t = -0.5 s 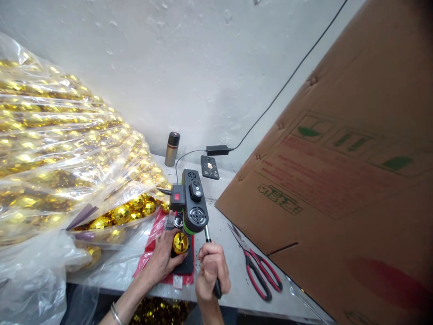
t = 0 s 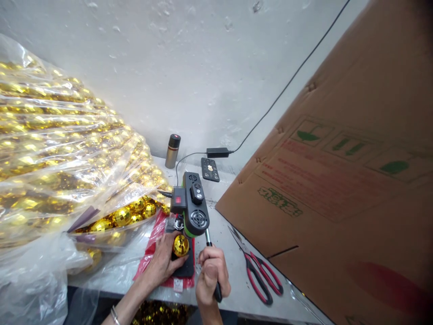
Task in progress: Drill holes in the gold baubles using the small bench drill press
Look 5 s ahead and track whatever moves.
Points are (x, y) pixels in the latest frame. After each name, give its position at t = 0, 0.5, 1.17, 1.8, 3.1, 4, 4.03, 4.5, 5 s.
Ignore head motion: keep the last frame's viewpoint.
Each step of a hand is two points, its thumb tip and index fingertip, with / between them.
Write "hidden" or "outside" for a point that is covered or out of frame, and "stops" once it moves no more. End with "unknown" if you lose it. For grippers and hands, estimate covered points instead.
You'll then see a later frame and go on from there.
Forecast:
drill press lever with black grip: (213, 267) (214, 268) (227, 260) (216, 263) (221, 260) (213, 265) stops
gold bauble: (181, 246) (175, 246) (164, 252) hidden outside hidden hidden hidden hidden
left hand: (182, 255)/(181, 235) (183, 255)/(181, 235) (184, 256)/(183, 235) (130, 214)/(129, 207) (181, 251)/(180, 233) stops
right hand: (210, 263)/(199, 272) (209, 264)/(199, 273) (221, 240)/(209, 262) (213, 250)/(204, 270) (214, 246)/(206, 264) (211, 261)/(200, 274) (211, 260)/(200, 274) (211, 262)/(198, 272) (211, 262)/(197, 271)

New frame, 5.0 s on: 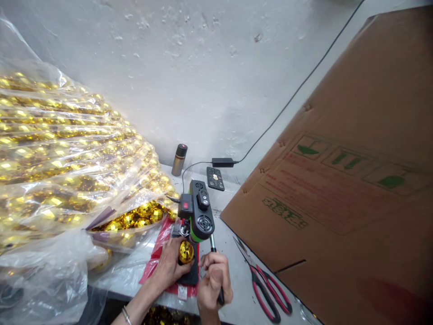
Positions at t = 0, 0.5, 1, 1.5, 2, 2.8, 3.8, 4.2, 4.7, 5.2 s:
drill press lever with black grip: (216, 271) (218, 270) (222, 263) (227, 259) (228, 259) (218, 271) (218, 273) (213, 272) (228, 262) (220, 268)
gold bauble: (186, 252) (185, 253) (163, 314) hidden hidden hidden hidden hidden hidden hidden
gold bauble: hidden hidden hidden (160, 223) (180, 247) (184, 252) (186, 254) (187, 252) (183, 267) hidden
left hand: (187, 262)/(188, 242) (188, 261)/(188, 241) (155, 220)/(151, 211) (164, 219)/(162, 214) (183, 255)/(181, 236) (186, 261)/(186, 243) (186, 263)/(188, 244) (187, 263)/(188, 243) (181, 283)/(183, 254) (160, 215)/(158, 209)
right hand: (216, 268)/(202, 277) (216, 261)/(206, 274) (219, 252)/(208, 267) (224, 242)/(214, 263) (224, 242)/(214, 264) (215, 265)/(203, 276) (217, 269)/(205, 280) (210, 271)/(199, 282) (223, 249)/(213, 263) (215, 256)/(206, 271)

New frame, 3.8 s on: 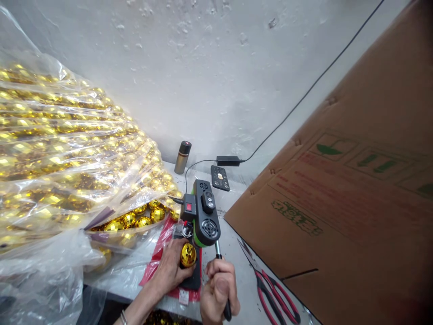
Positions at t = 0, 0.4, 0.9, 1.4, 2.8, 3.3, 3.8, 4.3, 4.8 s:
drill press lever with black grip: (223, 281) (216, 278) (235, 272) (225, 276) (232, 274) (230, 275) (233, 275) (223, 276) (227, 277)
gold bauble: (188, 255) (189, 253) (184, 269) hidden hidden hidden hidden hidden hidden
left hand: (188, 264)/(190, 245) (188, 265)/(190, 244) (182, 284)/(184, 255) (162, 214)/(160, 208) (186, 256)/(183, 238) (188, 266)/(187, 244) stops
right hand: (221, 276)/(208, 287) (213, 278)/(201, 288) (228, 257)/(217, 271) (220, 263)/(209, 278) (228, 255)/(215, 275) (226, 258)/(213, 272) (229, 255)/(216, 272) (220, 268)/(208, 281) (223, 266)/(211, 279)

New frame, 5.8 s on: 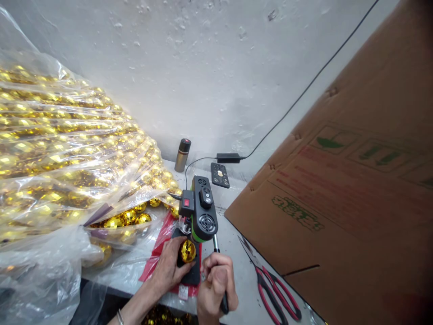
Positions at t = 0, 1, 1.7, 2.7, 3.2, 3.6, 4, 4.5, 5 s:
gold bauble: hidden hidden hidden hidden hidden (164, 232) (178, 242) (184, 249) (177, 241)
left hand: (189, 261)/(186, 241) (190, 262)/(188, 241) (190, 262)/(189, 241) (148, 218)/(153, 212) (150, 218)/(152, 207) (167, 225)/(167, 224) (182, 246)/(178, 230) (184, 259)/(183, 238) (179, 246)/(176, 230)
right hand: (220, 268)/(204, 281) (223, 270)/(205, 280) (213, 274)/(200, 280) (223, 252)/(211, 270) (219, 254)/(208, 268) (220, 253)/(209, 268) (219, 255)/(208, 270) (218, 258)/(206, 272) (223, 251)/(210, 267)

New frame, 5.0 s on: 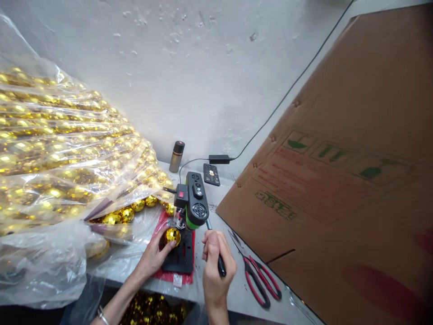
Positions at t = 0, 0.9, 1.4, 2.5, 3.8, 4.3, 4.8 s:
drill press lever with black grip: (216, 250) (213, 254) (211, 257) (212, 258) hidden (216, 251) (218, 246)
gold bauble: (173, 237) (181, 244) (182, 245) (183, 246) hidden hidden hidden
left hand: (174, 240)/(172, 227) (183, 252)/(183, 233) (183, 254)/(183, 235) (183, 255)/(184, 237) (159, 233)/(161, 221) (162, 204)/(160, 202) (159, 211)/(161, 209)
right hand: (213, 235)/(202, 249) (211, 244)/(199, 255) (209, 251)/(197, 262) (211, 252)/(199, 264) unknown

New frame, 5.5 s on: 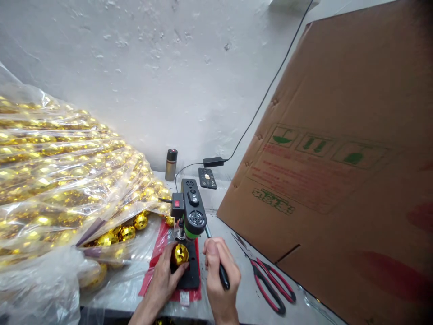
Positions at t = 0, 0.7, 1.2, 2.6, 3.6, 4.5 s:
drill press lever with black grip: (216, 258) (214, 265) (214, 270) (204, 269) (216, 260) (218, 258)
left hand: (182, 262)/(178, 244) (187, 265)/(184, 246) (186, 266)/(184, 249) (191, 265)/(186, 246) (156, 223)/(152, 213) (180, 260)/(177, 240)
right hand: (211, 244)/(203, 262) (212, 257)/(202, 273) (212, 264)/(200, 277) (201, 267)/(193, 277) (211, 245)/(202, 263) (213, 241)/(203, 259)

